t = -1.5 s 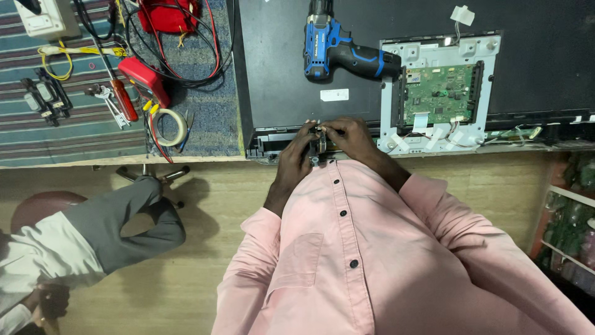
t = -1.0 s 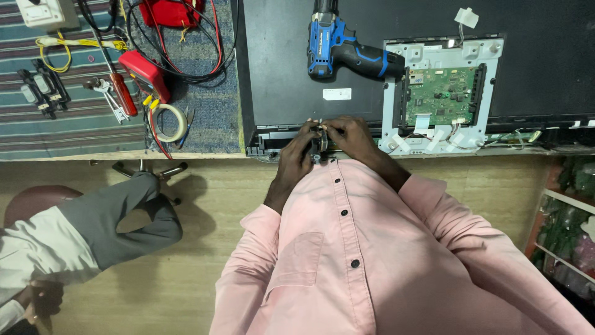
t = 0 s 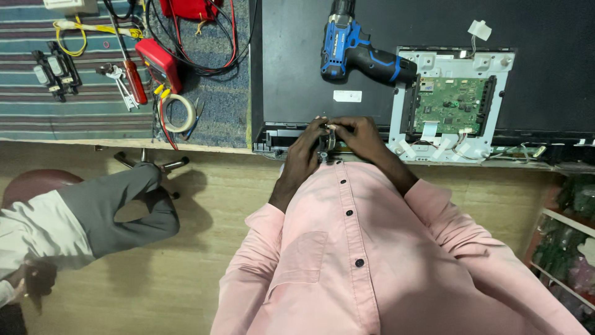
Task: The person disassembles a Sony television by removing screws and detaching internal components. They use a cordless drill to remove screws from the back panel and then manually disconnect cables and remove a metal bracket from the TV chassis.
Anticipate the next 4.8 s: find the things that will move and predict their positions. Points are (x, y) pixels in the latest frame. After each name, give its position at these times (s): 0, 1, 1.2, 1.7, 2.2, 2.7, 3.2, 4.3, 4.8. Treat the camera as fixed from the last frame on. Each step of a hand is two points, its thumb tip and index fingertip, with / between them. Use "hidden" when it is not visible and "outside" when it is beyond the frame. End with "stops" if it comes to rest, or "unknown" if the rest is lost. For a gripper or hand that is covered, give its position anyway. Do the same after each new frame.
left hand: (314, 146)/(325, 130) (315, 146)/(322, 124) (313, 146)/(323, 127) (316, 139)/(322, 124) (318, 139)/(322, 124) (311, 145)/(322, 130) (330, 156)/(324, 136) (340, 156)/(326, 126) (334, 151)/(335, 131)
right hand: (335, 128)/(332, 122) (330, 129)/(325, 124) (327, 128)/(322, 123) (329, 128)/(322, 122) (329, 127)/(322, 121) (330, 129)/(325, 123) (332, 132)/(328, 126) (345, 143)/(342, 138) (339, 148)/(338, 142)

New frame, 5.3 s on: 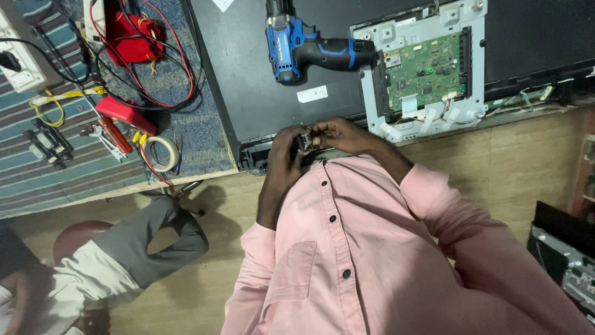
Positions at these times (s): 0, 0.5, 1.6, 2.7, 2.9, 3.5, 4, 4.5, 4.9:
small black TV speaker module: (304, 142) (308, 144) (282, 139) (326, 125) (387, 87) outside outside outside outside
left hand: (309, 147)/(304, 129) (306, 150)/(306, 129) (290, 140)/(281, 124) (267, 134)/(271, 117) (239, 132)/(243, 134) (239, 134)/(240, 129) (381, 37)/(381, 34) outside outside
right hand: (315, 144)/(308, 140) (317, 142)/(310, 142) (319, 139)/(312, 128) (338, 117)/(326, 111) (402, 85)/(401, 72) outside outside outside outside

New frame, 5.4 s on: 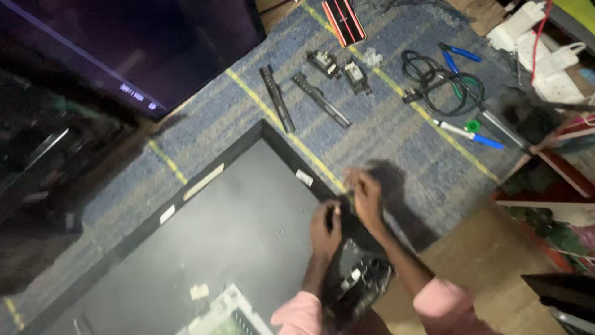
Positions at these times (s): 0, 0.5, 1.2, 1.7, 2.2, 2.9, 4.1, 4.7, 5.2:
left hand: (336, 209)/(337, 204) (257, 325)/(266, 269) outside/(259, 327) (306, 304)/(295, 299) (309, 306)/(299, 309) (311, 308)/(302, 312) (299, 320)/(289, 316) (297, 326)/(286, 324) (297, 325)/(286, 324)
right hand: (351, 177)/(352, 186) (279, 304)/(271, 262) (359, 243)/(347, 240) (379, 229)/(374, 215) (391, 236)/(390, 216) (429, 201)/(430, 196) (412, 210)/(410, 208) (419, 222)/(417, 216) (422, 230)/(410, 231)

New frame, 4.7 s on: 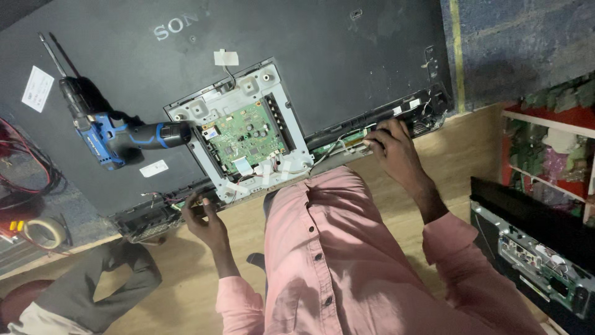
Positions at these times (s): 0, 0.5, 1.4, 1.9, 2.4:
left hand: (206, 199)/(196, 194) (207, 198)/(197, 194) (212, 200)/(203, 195) (215, 199)/(208, 195) (215, 200)/(209, 196)
right hand: (369, 143)/(369, 136) (366, 152)/(354, 149) (361, 137)/(352, 136) (355, 149)/(351, 142) (361, 143)/(361, 140)

